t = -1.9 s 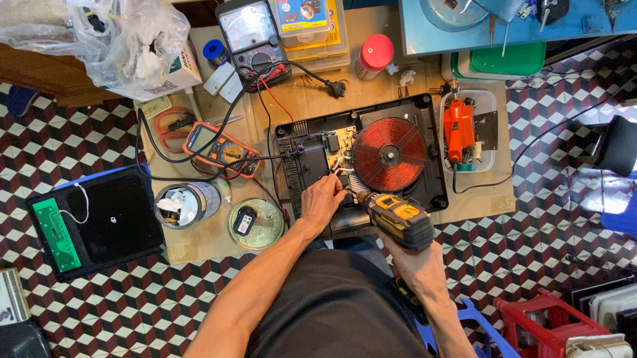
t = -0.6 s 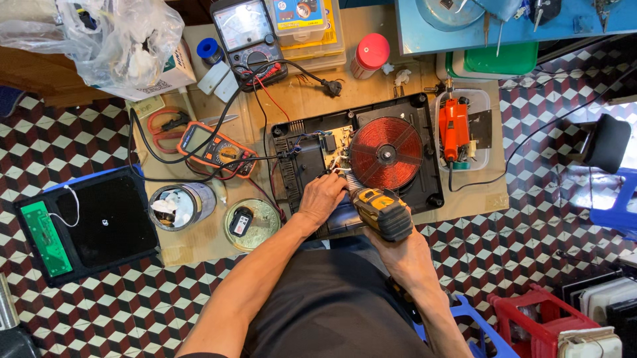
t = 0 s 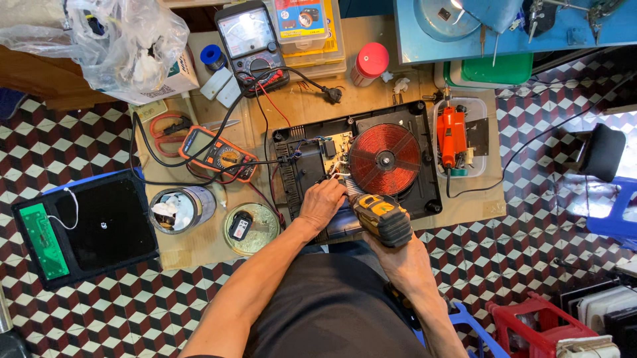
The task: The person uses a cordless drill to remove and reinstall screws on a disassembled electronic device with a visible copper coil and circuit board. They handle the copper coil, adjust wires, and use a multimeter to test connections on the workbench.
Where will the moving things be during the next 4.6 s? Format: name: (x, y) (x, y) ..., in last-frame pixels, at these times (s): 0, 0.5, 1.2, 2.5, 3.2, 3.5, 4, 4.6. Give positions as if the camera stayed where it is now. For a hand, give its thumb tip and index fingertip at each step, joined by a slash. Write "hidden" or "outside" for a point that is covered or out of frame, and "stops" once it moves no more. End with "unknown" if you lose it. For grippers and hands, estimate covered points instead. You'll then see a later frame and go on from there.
yellow and black cordless drill: (382, 219) (395, 232) (379, 224) (378, 222) (367, 222) (369, 204) (360, 205) (369, 222)
right hand: (366, 237)/(379, 222) (375, 251)/(380, 244) (366, 243)/(374, 237) (364, 242)/(372, 232) (361, 239)/(381, 204) (362, 227)/(381, 215) (361, 220)/(368, 185) (385, 229)/(370, 189)

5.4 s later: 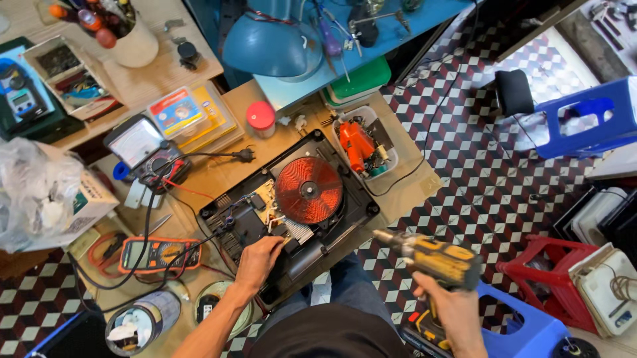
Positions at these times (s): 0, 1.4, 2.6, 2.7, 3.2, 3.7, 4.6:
yellow and black cordless drill: (439, 266) (421, 177) (406, 170) stops
round copper induction coil: (310, 190) (310, 190) (310, 190) (310, 190) (302, 191) (298, 191) (231, 231)
left hand: (282, 245)/(281, 239) (330, 226)/(327, 225) (274, 92)/(273, 88) (264, 86)/(263, 82) (271, 177)/(263, 175) (273, 181)/(258, 181) (214, 267)/(221, 258)
right hand: (418, 277)/(423, 264) (416, 190)/(426, 182) (383, 239)/(393, 227) (380, 227)/(389, 217) (334, 202)/(343, 196) (324, 196)/(333, 191) (257, 182)/(247, 194)

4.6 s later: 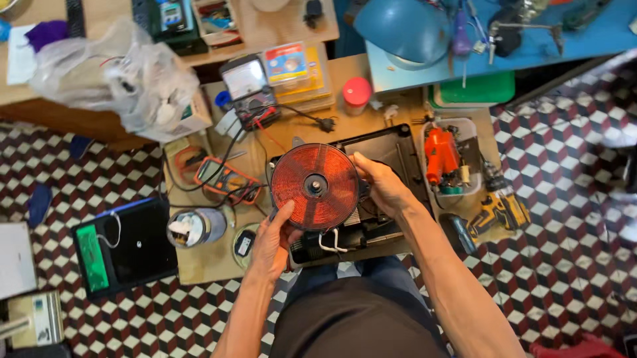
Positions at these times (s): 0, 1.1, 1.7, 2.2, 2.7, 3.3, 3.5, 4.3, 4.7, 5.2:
round copper induction coil: (316, 185) (256, 225) (267, 220) (269, 223) (265, 239) (262, 227) (270, 217) (279, 214) (282, 213) (284, 185)
left hand: (288, 207)/(295, 203) (225, 237)/(233, 228) (239, 227)/(249, 221) (245, 231)/(255, 225) (234, 241)/(246, 233) (234, 228)/(248, 223) (244, 222)/(254, 215) (262, 221)/(269, 219) (265, 226)/(271, 221) (263, 193)/(267, 189)
right hand: (358, 155)/(342, 161) (350, 204)/(343, 213) (336, 215)/(331, 211) (334, 221)/(331, 220) (307, 236)/(305, 214) (325, 241)/(318, 240) (332, 222)/(327, 225) (353, 200)/(339, 205) (350, 208)/(345, 208) (347, 207)/(341, 204)

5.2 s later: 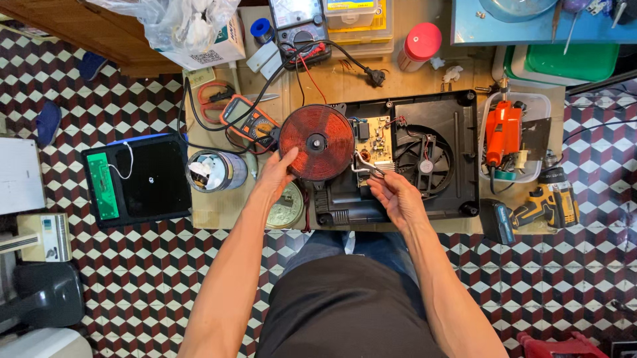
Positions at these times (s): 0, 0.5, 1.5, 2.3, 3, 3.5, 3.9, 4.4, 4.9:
left hand: (294, 150)/(297, 145) (369, 181)/(377, 167) (362, 183)/(359, 179) (347, 191)/(340, 180) (356, 186)/(353, 183) (355, 187)/(351, 186) stops
right hand: (389, 176)/(381, 171) (387, 186)/(382, 178) (384, 184)/(381, 176) (368, 184)/(365, 188) (380, 175)/(379, 172) (388, 174)/(392, 161) (468, 187)/(467, 184) (599, 104)/(587, 104) (475, 127)/(472, 122)

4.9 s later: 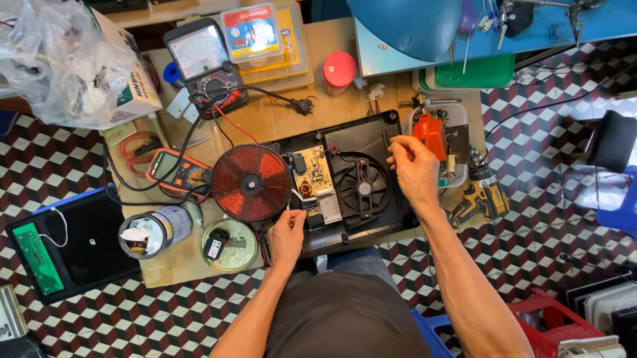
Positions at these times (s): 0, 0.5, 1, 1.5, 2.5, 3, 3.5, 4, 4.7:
right hand: (394, 143)/(391, 138) (381, 60)/(383, 47) (368, 53)/(372, 44) (361, 72)/(364, 78) (304, 213)/(305, 211) (301, 215)/(303, 212) (300, 215)/(303, 212) (302, 212)/(305, 211) (305, 211)/(308, 206)

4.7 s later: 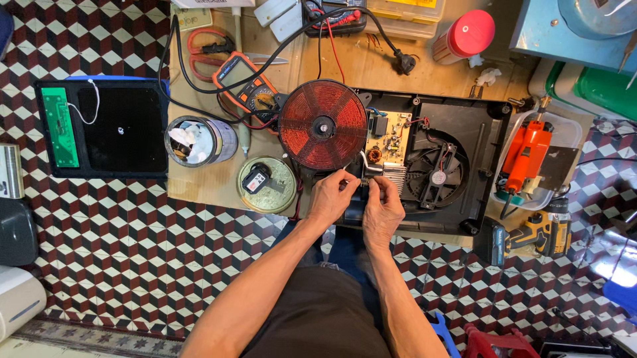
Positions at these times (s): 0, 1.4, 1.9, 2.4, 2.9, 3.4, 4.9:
yellow and black cordless drill: (535, 235) (535, 235) (535, 235) (535, 235) (555, 234) (552, 243) (446, 267)
left hand: (359, 182)/(352, 180) (361, 177)/(362, 178) (357, 175)/(358, 175) (356, 178)/(358, 178) (355, 178)/(357, 178) (354, 178)/(355, 179) (360, 171)/(362, 172)
right hand: (372, 182)/(376, 177) (373, 183)/(375, 178) (541, 189)/(527, 195) (527, 170)/(533, 178) (563, 246)/(542, 241) (513, 232)/(517, 234) (413, 258)/(422, 243)

